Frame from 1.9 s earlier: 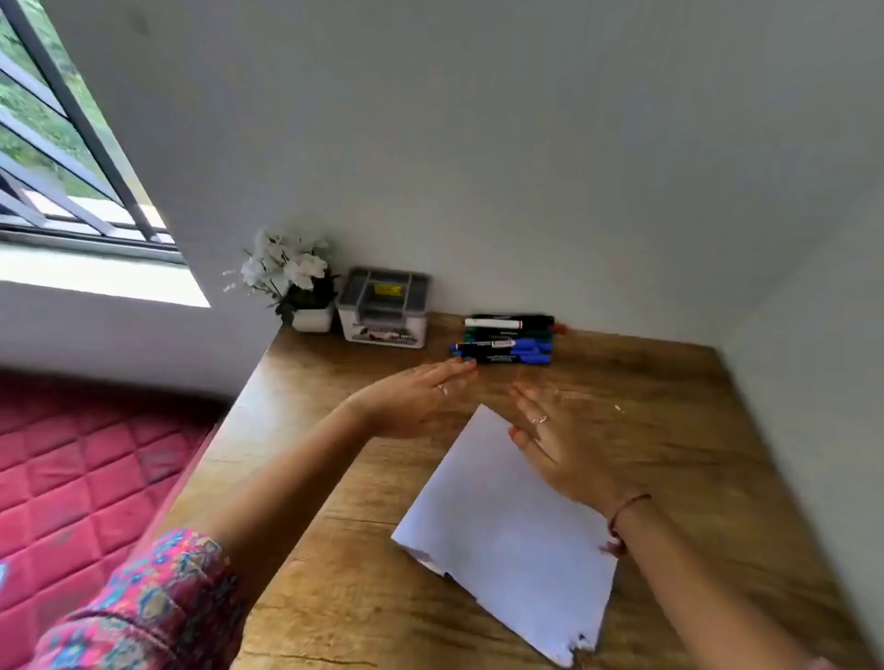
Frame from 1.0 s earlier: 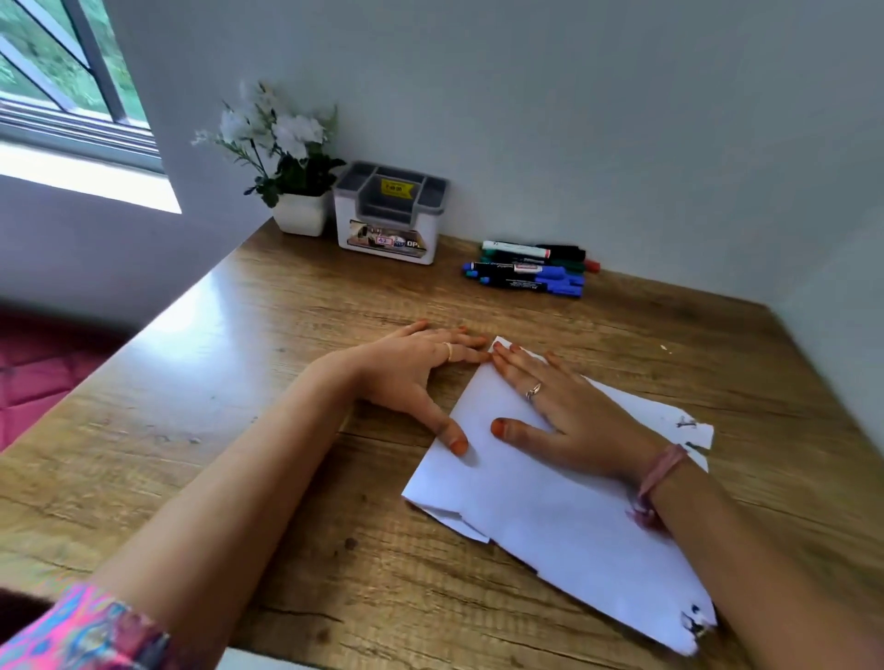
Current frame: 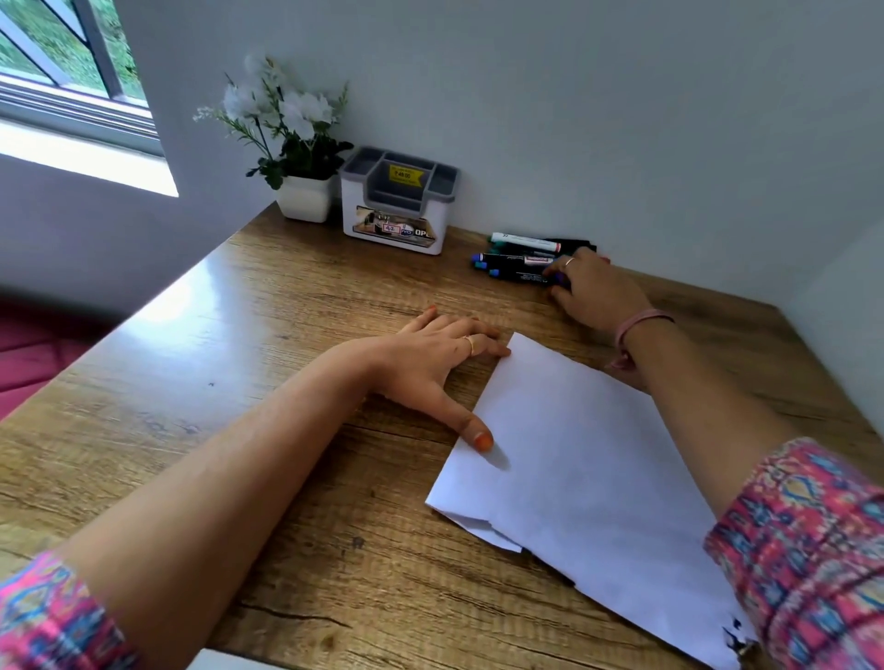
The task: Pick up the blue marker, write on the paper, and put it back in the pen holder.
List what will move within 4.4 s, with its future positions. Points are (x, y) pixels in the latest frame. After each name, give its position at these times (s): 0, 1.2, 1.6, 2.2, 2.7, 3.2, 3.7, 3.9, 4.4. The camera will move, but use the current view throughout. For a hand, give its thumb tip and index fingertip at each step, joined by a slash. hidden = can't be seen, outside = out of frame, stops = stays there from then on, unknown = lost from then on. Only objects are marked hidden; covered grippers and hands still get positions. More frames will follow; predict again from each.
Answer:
thin black marker with blue cap: (525, 261) (558, 321) (585, 307) (586, 395) (538, 413) (538, 421) (541, 417) stops
left hand: (488, 438)/(513, 344) (537, 335)/(532, 365) (547, 317)/(538, 366) (486, 434)/(508, 362) (467, 461)/(502, 364) stops
right hand: (552, 284)/(548, 266) (522, 341)/(513, 338) (555, 320)/(537, 319) (529, 418)/(508, 410) (477, 468)/(471, 466) (482, 476)/(473, 477) (480, 473)/(471, 470) stops

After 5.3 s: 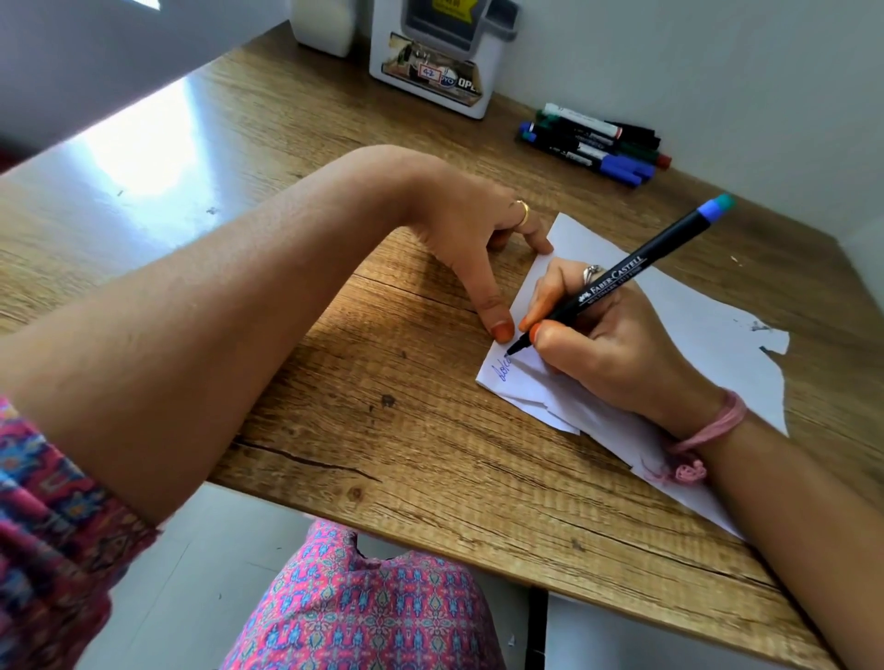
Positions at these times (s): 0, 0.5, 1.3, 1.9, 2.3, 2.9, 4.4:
thin black marker with blue cap: (620, 273) (679, 243) (611, 246) (616, 243) (642, 198) (470, 53) outside
left hand: (519, 333)/(556, 251) (527, 262)/(530, 232) (494, 216)/(528, 209) (526, 213)/(550, 201) (565, 171)/(576, 127) outside outside
right hand: (531, 330)/(528, 329) (574, 276)/(581, 265) (582, 234)/(582, 226) (574, 243)/(593, 197) (588, 229)/(597, 182) (553, 263)/(562, 227) (549, 250)/(537, 230)

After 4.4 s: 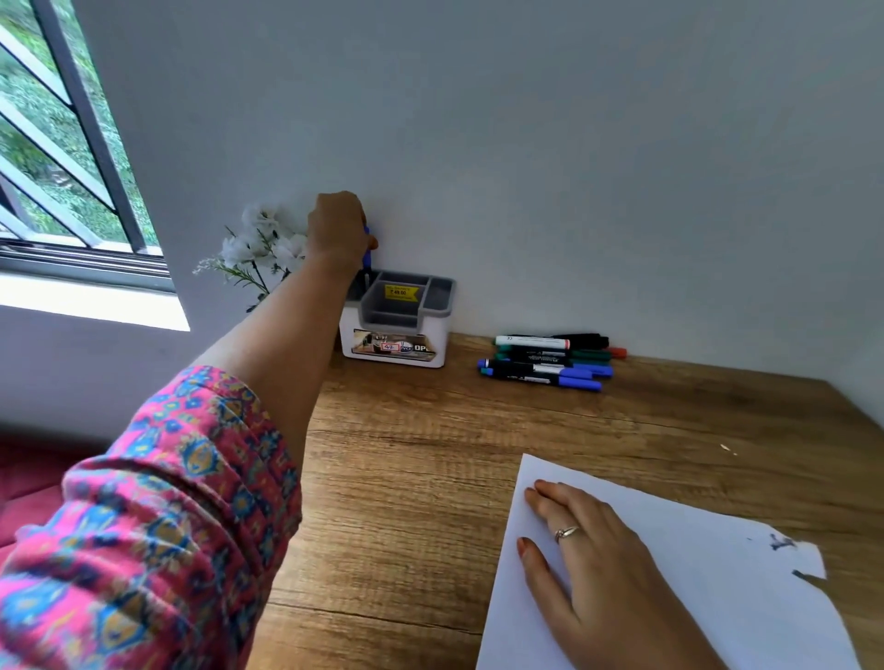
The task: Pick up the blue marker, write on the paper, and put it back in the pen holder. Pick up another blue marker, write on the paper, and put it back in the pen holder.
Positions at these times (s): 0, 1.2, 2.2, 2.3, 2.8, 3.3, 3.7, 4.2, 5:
thick blue permanent marker: (537, 369) (539, 369) (539, 327) (524, 348) (526, 453) (571, 548) (596, 484) (603, 480) (611, 489)
left hand: (374, 243)/(354, 226) (500, 361)/(493, 342) (483, 331)/(467, 304) (458, 337)/(443, 310) (457, 386)/(460, 365) (526, 434)/(533, 403) (581, 490)/(586, 541) (582, 476)/(584, 537) (536, 539)/(530, 489)
right hand: (508, 537)/(505, 482) (519, 531)/(521, 457) (522, 533)/(523, 466) (520, 534)/(524, 468) (582, 492)/(551, 456) (548, 526)/(518, 534) (578, 464)/(556, 490) (584, 456)/(572, 493) (578, 481)/(583, 485)

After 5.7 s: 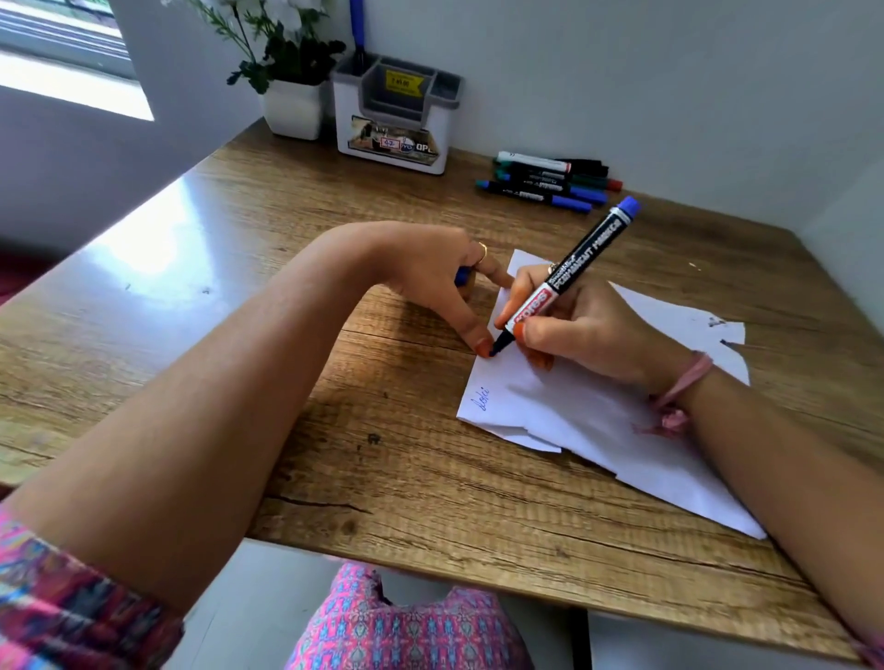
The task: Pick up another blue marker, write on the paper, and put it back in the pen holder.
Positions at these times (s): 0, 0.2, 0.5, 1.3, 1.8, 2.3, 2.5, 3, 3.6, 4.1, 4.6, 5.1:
thick blue permanent marker: (565, 276) (563, 291) (560, 296) (563, 295) (558, 288) (565, 288) (565, 284) (562, 282) (609, 261) (572, 268) (546, 264) (542, 266)
left hand: (497, 342)/(524, 284) (497, 339)/(523, 275) (497, 341)/(523, 275) (497, 345)/(522, 280) (500, 326)/(518, 280) (500, 327)/(518, 279) (500, 327)/(518, 280) (500, 329)/(518, 277) (470, 281)/(501, 256) (465, 277)/(503, 237) (465, 271)/(493, 244) (473, 268)/(496, 244)
right hand: (506, 335)/(505, 326) (512, 350)/(513, 345) (508, 353)/(501, 352) (507, 351)/(503, 348) (504, 340)/(503, 337) (512, 344)/(509, 336) (509, 336)/(509, 329) (507, 333)/(505, 328) (537, 274)/(538, 264) (544, 253)/(548, 255) (523, 270)/(519, 249) (520, 272)/(516, 245)

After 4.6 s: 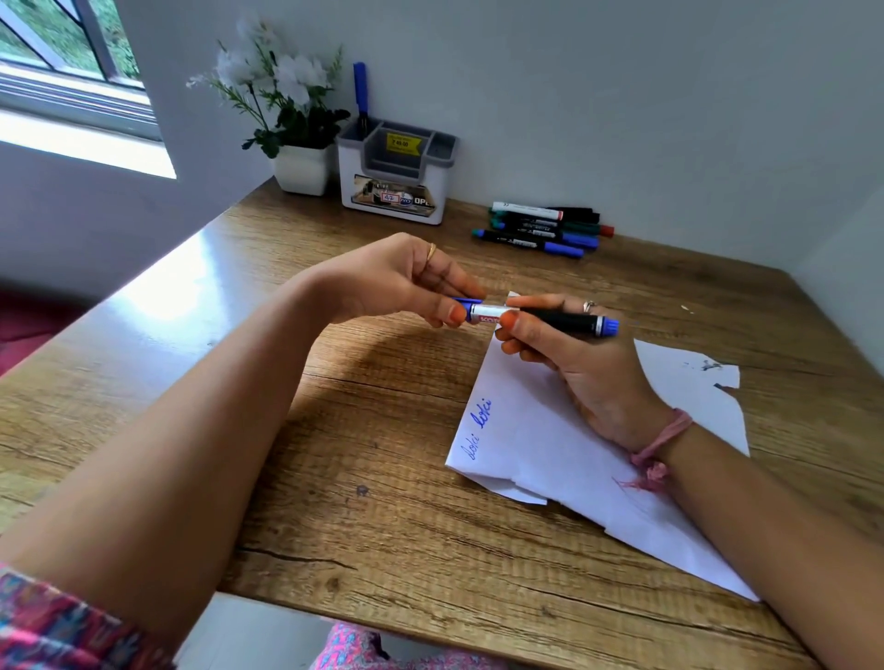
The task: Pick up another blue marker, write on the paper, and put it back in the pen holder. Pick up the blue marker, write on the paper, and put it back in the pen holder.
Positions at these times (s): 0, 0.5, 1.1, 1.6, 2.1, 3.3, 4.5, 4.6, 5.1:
thick blue permanent marker: (532, 316) (527, 318) (496, 245) (391, 130) (353, 63) (374, 119) stops
thin black marker with blue cap: (528, 242) (528, 242) (528, 242) (528, 242) (528, 242) (528, 242) (525, 225) (514, 218) (476, 248)
left hand: (456, 322)/(483, 296) (462, 321)/(485, 297) (445, 215)/(453, 205) (361, 89)/(334, 65) (354, 14)/outside (374, 41)/(363, 19) (497, 220)/(499, 205) (491, 199)/(489, 183) (447, 170)/(450, 173)
right hand: (510, 323)/(506, 301) (506, 326)/(502, 299) (503, 328)/(507, 291) (500, 355)/(491, 348) (494, 351)/(484, 349) (495, 347)/(482, 350) (494, 349)/(487, 343) (494, 349)/(487, 344) (496, 350)/(491, 349)

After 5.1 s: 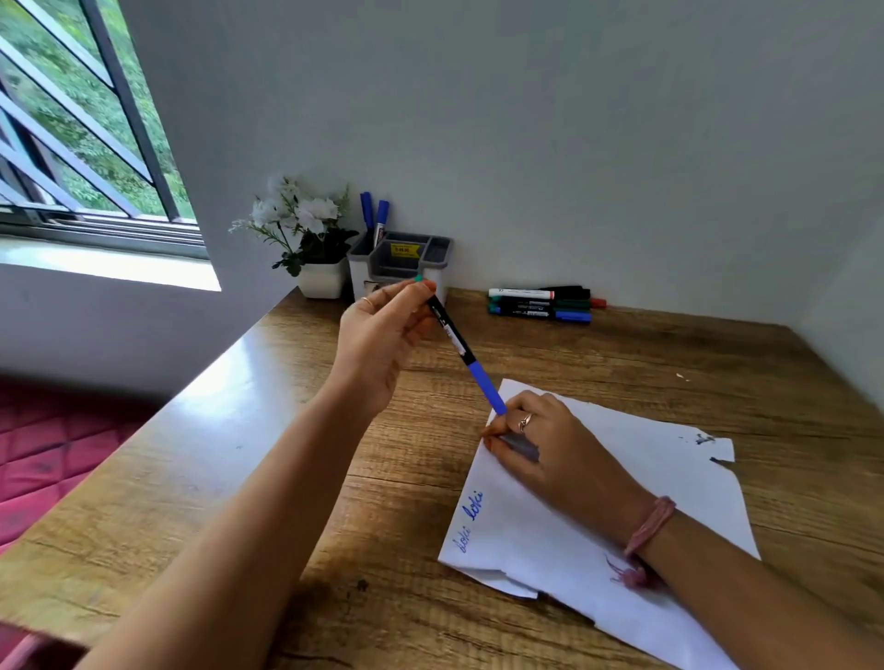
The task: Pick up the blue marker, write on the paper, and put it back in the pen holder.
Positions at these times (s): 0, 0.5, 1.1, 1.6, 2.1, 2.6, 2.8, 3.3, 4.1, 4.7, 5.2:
thin black marker with blue cap: (461, 347) (474, 377) (525, 388) (549, 365) (568, 376) (536, 399) (539, 405) (538, 411) (538, 405) (536, 404) (542, 398)
left hand: (429, 287)/(433, 287) (456, 310)/(461, 309) (523, 360)/(530, 412) (540, 369)/(536, 417) (485, 364)/(483, 366) (487, 453)/(499, 406) (487, 457)/(508, 401) (484, 451)/(505, 403) (489, 439)/(504, 401) stops
right hand: (487, 437)/(485, 435) (509, 410)/(498, 395) (514, 384)/(508, 393) (534, 368)/(522, 382) (531, 381)/(543, 372) (495, 444)/(487, 434) (504, 448)/(498, 446) (503, 460)/(493, 457) (499, 452)/(493, 449) (493, 450)/(493, 446) (500, 442)/(497, 438)

